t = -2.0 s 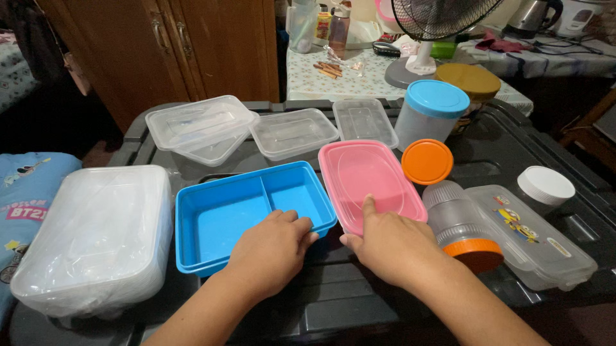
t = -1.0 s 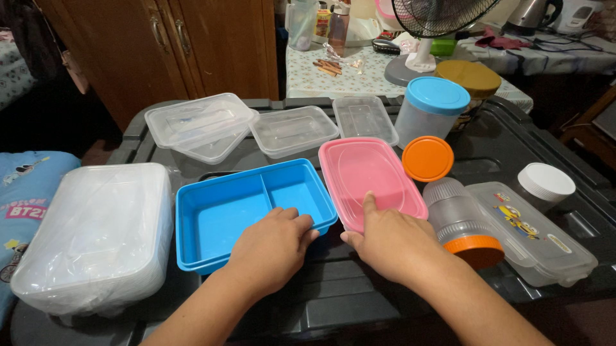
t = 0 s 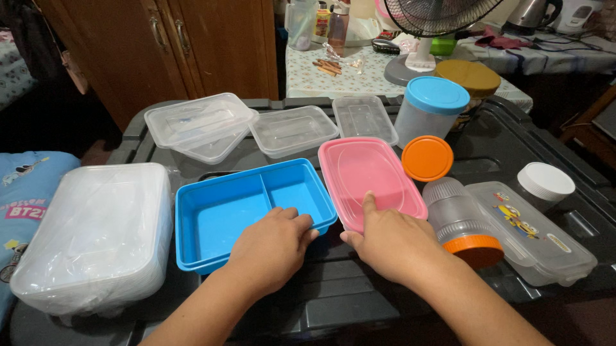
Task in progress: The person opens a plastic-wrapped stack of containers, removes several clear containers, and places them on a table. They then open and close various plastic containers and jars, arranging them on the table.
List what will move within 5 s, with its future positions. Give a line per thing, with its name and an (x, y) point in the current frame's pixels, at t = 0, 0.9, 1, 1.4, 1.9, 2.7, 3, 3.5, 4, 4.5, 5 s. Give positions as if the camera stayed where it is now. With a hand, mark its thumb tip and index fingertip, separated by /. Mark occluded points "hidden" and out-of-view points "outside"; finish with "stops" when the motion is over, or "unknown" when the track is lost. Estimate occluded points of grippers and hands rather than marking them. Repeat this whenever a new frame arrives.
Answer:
blue divided lunch box: (252, 212) (243, 200) (246, 203) (244, 205) (257, 208) (257, 208) (257, 208) (257, 208) (259, 201) (280, 187) (287, 194)
plastic-wrapped stack of containers: (98, 236) (98, 236) (98, 236) (98, 236) (98, 236) (98, 236) (99, 243) (82, 237) (101, 226) (133, 212) (133, 212)
left hand: (316, 236)/(302, 238) (309, 201)/(306, 205) (308, 202)/(308, 203) (318, 194)/(314, 180) (222, 185)/(221, 169) (153, 182)/(101, 158) (89, 208)/(69, 255) (34, 214)/(56, 248) (58, 199)/(58, 236) (95, 181)/(75, 178) (216, 219)/(199, 217)
right hand: (347, 238)/(374, 193) (367, 232)/(371, 205) (364, 236)/(370, 206) (365, 241)/(369, 206) (432, 210)/(437, 193) (378, 224)/(374, 198) (301, 243)/(299, 214) (263, 278)/(274, 224) (263, 281)/(276, 264) (265, 256)/(277, 249) (287, 247)/(291, 244)

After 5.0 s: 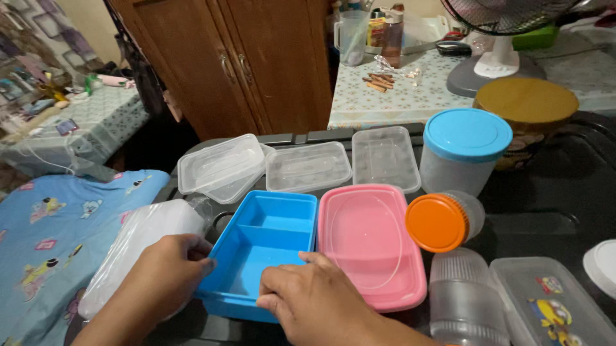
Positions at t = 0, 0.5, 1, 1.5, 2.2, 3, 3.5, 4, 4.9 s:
blue divided lunch box: (262, 252) (268, 247) (257, 258) (255, 260) (115, 233) (257, 265) stops
pink lunch box with lid: (371, 245) (371, 245) (359, 254) (369, 248) (361, 247) (371, 241) (389, 250) stops
plastic-wrapped stack of containers: (140, 252) (140, 252) (140, 252) (140, 252) (140, 252) (140, 252) (140, 252) (148, 259) (114, 291)
left hand: (218, 260)/(209, 255) (207, 256)/(202, 261) (204, 272)/(197, 277) (203, 285)/(200, 281) (103, 279)/(98, 278) (217, 290)/(210, 282) outside (164, 336)/(163, 339) (132, 245)/(135, 238)
right hand: (263, 304)/(271, 299) (287, 284)/(292, 268) (359, 294)/(360, 234) outside/(347, 263) (371, 301)/(372, 282) (374, 309)/(370, 288) (285, 288)/(289, 265) (113, 335)/(93, 285) (97, 226)/(109, 230)

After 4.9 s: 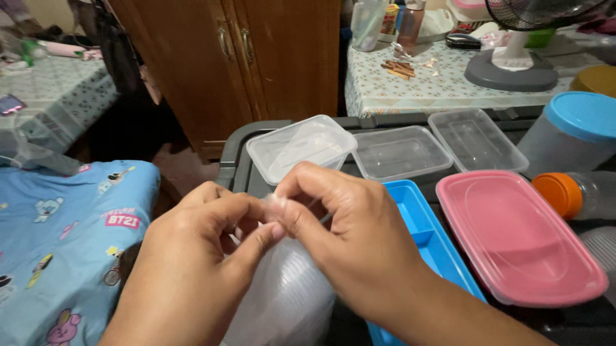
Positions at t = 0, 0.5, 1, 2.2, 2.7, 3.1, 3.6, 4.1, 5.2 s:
plastic-wrapped stack of containers: (284, 293) (328, 283) (218, 306) (241, 233) (279, 255) stops
left hand: (272, 232)/(263, 225) (280, 223)/(274, 219) (239, 218)/(244, 210) (207, 166)/(247, 154) (272, 147)/(293, 154) (308, 86)/(316, 85) outside outside (357, 83)/(378, 94)
right hand: (279, 206)/(283, 213) (304, 240)/(315, 222) (255, 226)/(270, 215) (297, 205)/(303, 206) (320, 159)/(334, 166) (353, 161)/(369, 177) (371, 115)/(383, 120) (373, 39)/(380, 40) (316, 153)/(339, 185)

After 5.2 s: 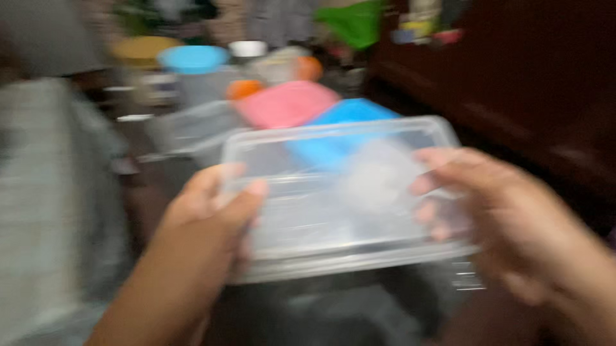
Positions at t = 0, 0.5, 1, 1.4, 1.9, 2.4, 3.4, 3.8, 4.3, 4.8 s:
blue divided lunch box: (342, 130) (342, 130) (342, 130) (342, 130) (342, 130) (342, 130) (356, 218) (357, 207) (363, 191) (373, 183)
clear rectangular lid: (346, 197) (520, 165) (512, 120) (486, 121) (431, 120) (410, 138) (414, 149) (410, 147) (401, 146) (393, 160)
left hand: (265, 190)/(262, 178) (506, 136)/(502, 151) (517, 96)/(510, 112) (514, 138)/(488, 148) (473, 151)/(468, 164) (438, 168)/(447, 175) (451, 180)/(444, 189) (440, 182)/(438, 190) (433, 186)/(431, 189) (428, 196)/(429, 201)
right hand: (445, 160)/(426, 165) outside/(607, 141) (572, 89)/(552, 96) (485, 73)/(465, 81) (353, 104)/(339, 116) (347, 179)/(332, 188) (332, 176)/(322, 186) (336, 170)/(326, 183) (313, 166)/(303, 179) (308, 177)/(299, 184)

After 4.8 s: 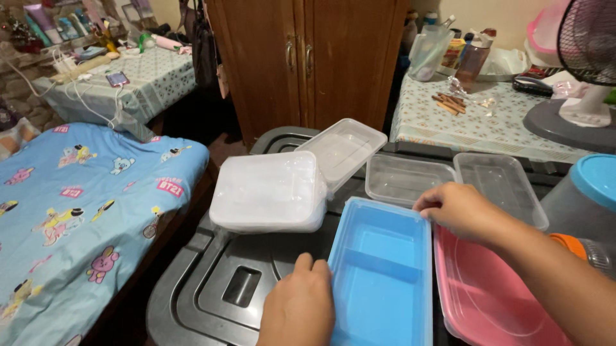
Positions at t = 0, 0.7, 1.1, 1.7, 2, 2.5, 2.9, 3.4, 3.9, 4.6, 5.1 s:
blue divided lunch box: (381, 277) (383, 281) (389, 288) (382, 285) stops
plastic-wrapped stack of containers: (269, 192) (269, 192) (269, 192) (269, 192) (268, 200) (258, 224) (273, 236) (273, 236) (273, 236) (273, 236) (267, 223)
clear rectangular lid: (381, 275) (381, 279) (389, 286) (382, 283) stops
clear rectangular container: (343, 151) (343, 151) (343, 151) (343, 151) (343, 151) (343, 151) (343, 151) (324, 143) (335, 166) stops
left hand: (321, 279)/(317, 281) (326, 270)/(317, 273) (329, 275)/(320, 281) (296, 194)/(278, 165) (317, 215)/(321, 194) (331, 274)/(331, 264) outside/(427, 291) (326, 152)/(298, 125) (322, 180)/(311, 169) (337, 153)/(320, 134) (280, 297)/(281, 253)
right hand: (421, 215)/(418, 209) (421, 219)/(419, 214) (422, 222)/(419, 223) (421, 261)/(413, 235) (421, 293)/(413, 268) outside/(480, 293) (453, 337)/(482, 294) outside/(476, 309) outside/(493, 325) (489, 338)/(497, 301) (390, 299)/(391, 268)

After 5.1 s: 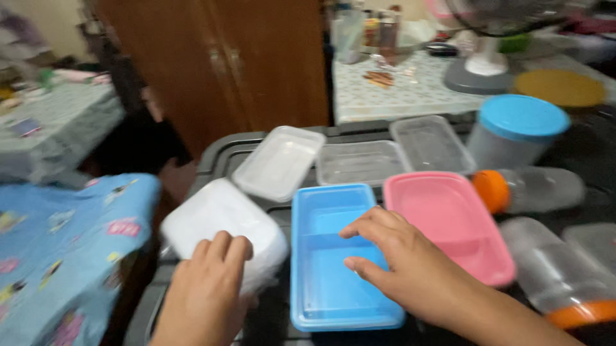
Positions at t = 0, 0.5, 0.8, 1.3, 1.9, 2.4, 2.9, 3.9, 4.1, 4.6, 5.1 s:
plastic-wrapped stack of containers: (223, 234) (218, 238) (216, 233) (237, 292) (249, 295) (252, 298) (251, 297) (253, 300) stops
left hand: (255, 299)/(244, 258) (259, 290)/(265, 261) (249, 273)/(254, 271) (212, 209)/(210, 211) (232, 212)/(226, 196) (259, 218)/(253, 204) (253, 215)/(251, 227) (263, 227)/(260, 221) (267, 224)/(262, 224) (269, 224)/(271, 225) (277, 226)/(273, 217)
right hand: (351, 266)/(347, 239) (284, 277)/(277, 250) (292, 273)/(284, 246) (248, 236)/(249, 216) (255, 228)/(261, 220) (273, 206)/(280, 213) (271, 227)/(275, 222) (286, 227)/(291, 217) (283, 227)/(289, 223) (291, 224)/(297, 229) (297, 222)/(305, 233)

